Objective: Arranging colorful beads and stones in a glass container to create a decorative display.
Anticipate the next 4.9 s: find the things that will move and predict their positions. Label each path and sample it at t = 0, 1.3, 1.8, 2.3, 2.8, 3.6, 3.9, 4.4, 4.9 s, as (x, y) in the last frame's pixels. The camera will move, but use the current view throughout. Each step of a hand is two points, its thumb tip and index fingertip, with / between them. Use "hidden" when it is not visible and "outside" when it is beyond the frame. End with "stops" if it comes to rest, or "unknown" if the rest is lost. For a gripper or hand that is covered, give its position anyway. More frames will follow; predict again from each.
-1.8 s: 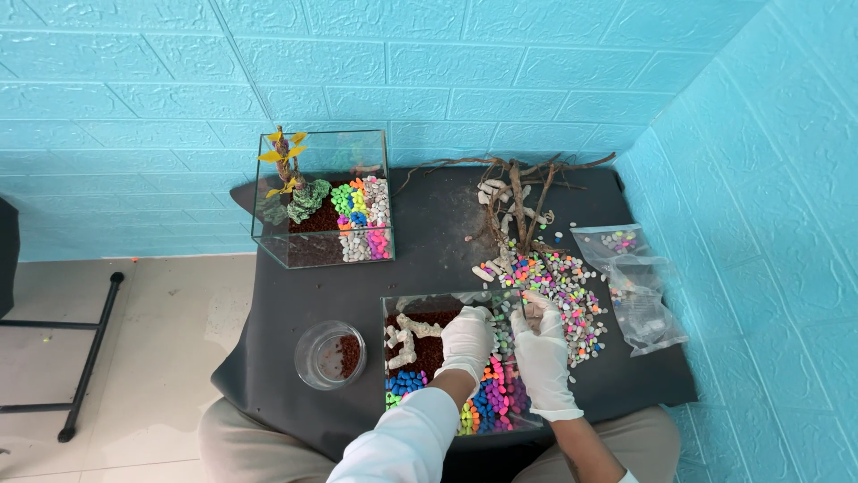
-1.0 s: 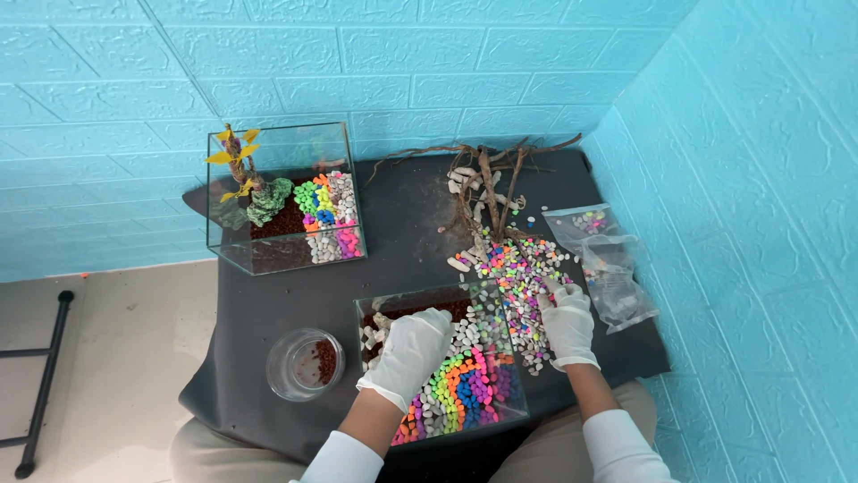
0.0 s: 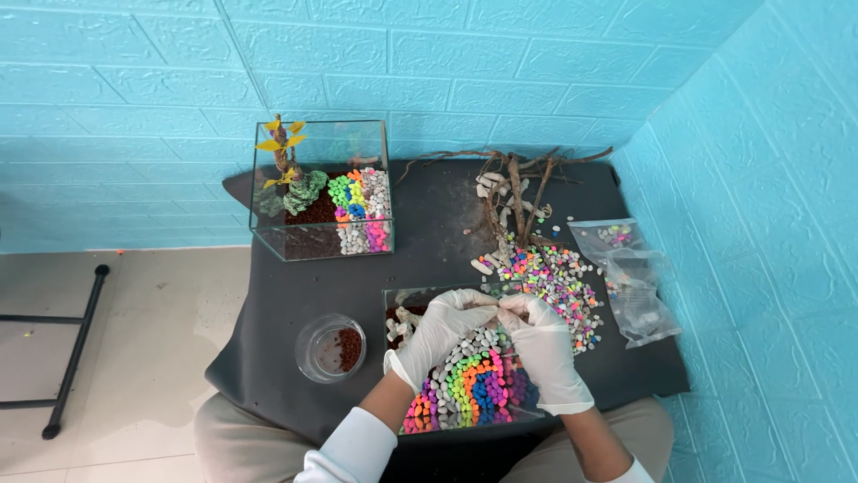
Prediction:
left hand: (498, 309)/(498, 304) (488, 305)/(488, 311) (481, 319)/(488, 307) (471, 327)/(486, 323) (435, 364)/(442, 352) stops
right hand: (498, 312)/(504, 304) (520, 318)/(531, 298) (522, 318)/(531, 299) (546, 320)/(539, 308) (566, 279)/(559, 255) (542, 321)/(540, 313) (535, 314)/(543, 310) (486, 316)/(481, 311) (508, 324)/(508, 320)

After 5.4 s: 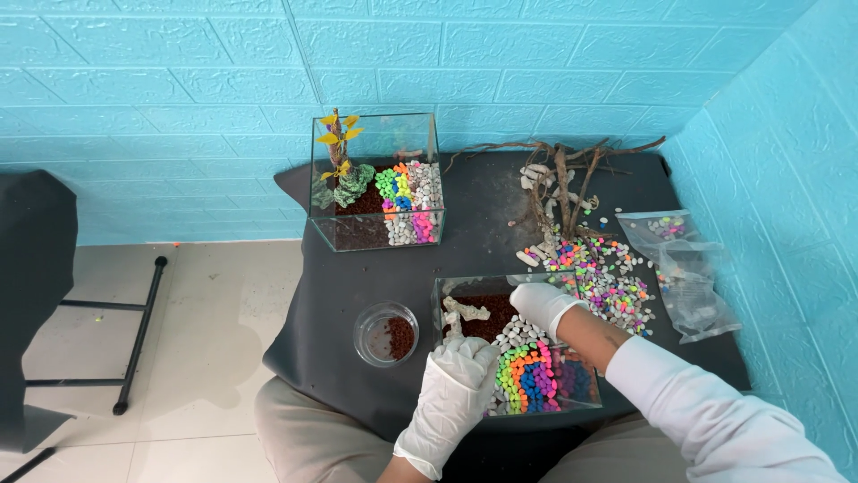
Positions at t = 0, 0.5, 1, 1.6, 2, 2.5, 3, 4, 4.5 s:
small white pebble: hidden hidden hidden hidden (590, 309) (582, 276) hidden hidden hidden
right hand: (545, 323)/(535, 316) (542, 324)/(531, 319) (547, 315)/(536, 313) (622, 306)/(619, 302) (587, 313)/(593, 308) (581, 287)/(583, 285) (538, 322)/(521, 311) (546, 327)/(538, 313) (543, 297)/(541, 309)

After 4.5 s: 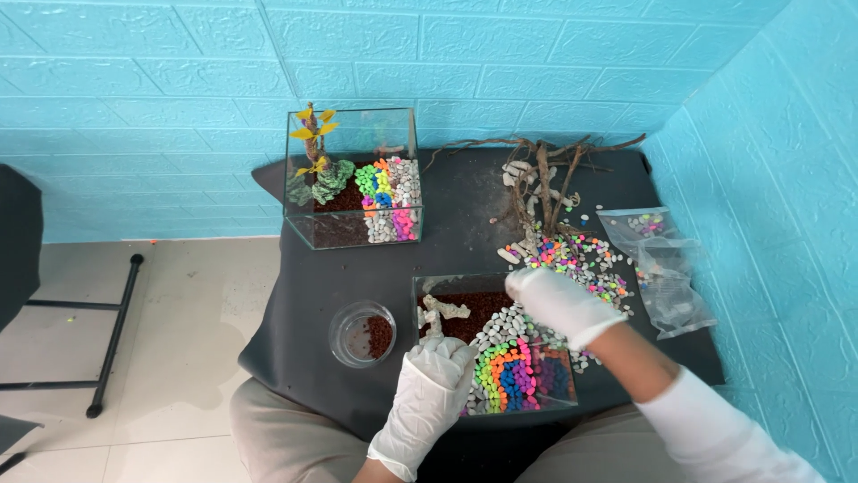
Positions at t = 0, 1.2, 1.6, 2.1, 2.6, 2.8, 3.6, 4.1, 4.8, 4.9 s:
right hand: (519, 298)/(516, 310) (581, 285)/(573, 292) (524, 303)/(518, 310) (528, 317)/(510, 303) (522, 321)/(502, 293) (525, 321)/(509, 302) (528, 315)/(513, 301) (530, 315)/(514, 304) (536, 318)/(530, 312) (526, 319)/(517, 305)

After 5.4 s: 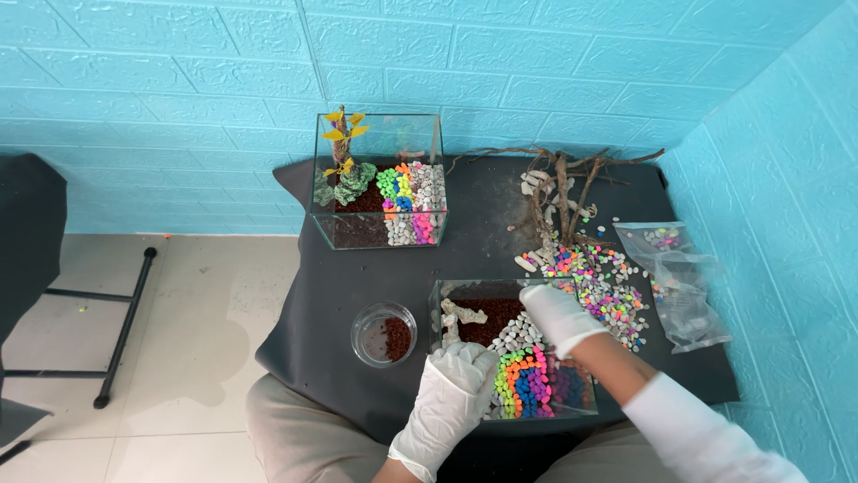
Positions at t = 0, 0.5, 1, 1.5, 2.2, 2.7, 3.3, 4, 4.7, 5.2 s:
small white pebble: hidden hidden (576, 310) (552, 286) hidden hidden hidden hidden hidden hidden
left hand: (487, 363)/(488, 369) (491, 366)/(494, 359) (494, 365)/(493, 356) (496, 364)/(496, 356) (488, 366)/(496, 355) (489, 365)/(495, 360) (490, 365)/(496, 357) (488, 367)/(496, 362) (496, 363)/(495, 357) (498, 359)/(498, 352)
right hand: (555, 312)/(533, 317) (595, 316)/(587, 307) (572, 315)/(578, 315) (561, 294)/(552, 288) (540, 314)/(525, 314) (546, 312)/(533, 314) (543, 317)/(528, 312) (560, 301)/(537, 305) (593, 327)/(591, 314) (594, 319)/(589, 307)

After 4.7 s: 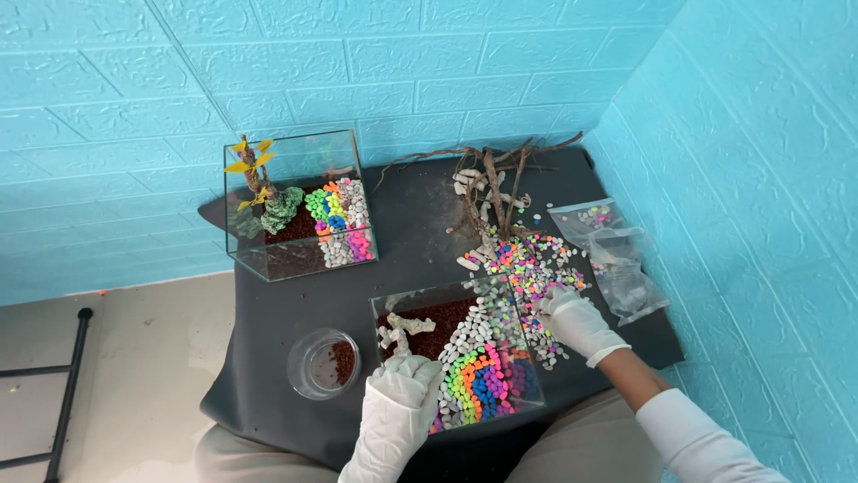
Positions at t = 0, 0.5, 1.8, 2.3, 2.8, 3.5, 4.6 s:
left hand: (436, 376)/(436, 370) (438, 372)/(438, 365) (436, 377)/(439, 367) (437, 377)/(441, 366) (438, 375)/(439, 365) (381, 434)/(397, 396) (395, 426)/(398, 404)
right hand: (541, 318)/(538, 305) (543, 310)/(537, 298) (486, 330)/(470, 317) (490, 339)/(462, 303) (508, 315)/(480, 295) (536, 379)/(542, 350) (533, 385)/(527, 361)

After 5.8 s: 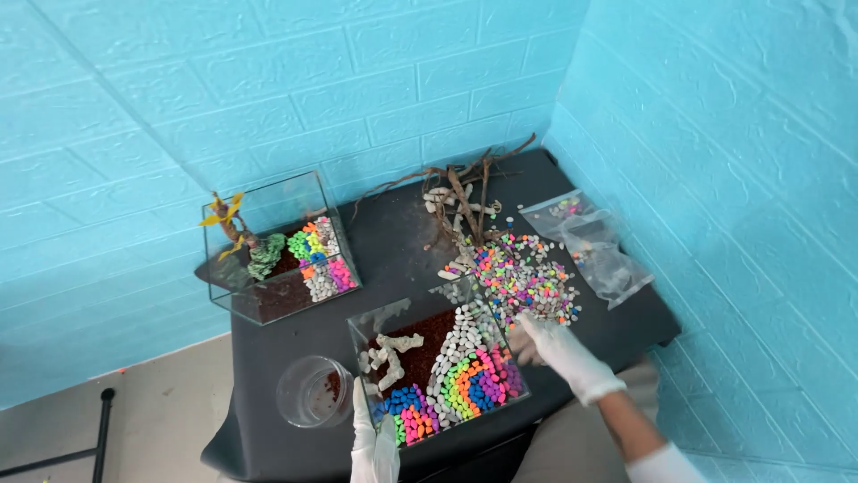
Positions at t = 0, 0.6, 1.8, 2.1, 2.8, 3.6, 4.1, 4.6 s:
right hand: (520, 312)/(507, 338) (500, 283)/(504, 280) (483, 363)/(486, 350) (477, 371)/(472, 350) (581, 274)/(581, 266) (516, 305)/(517, 299) (459, 348)/(467, 329) (455, 319)/(456, 298)

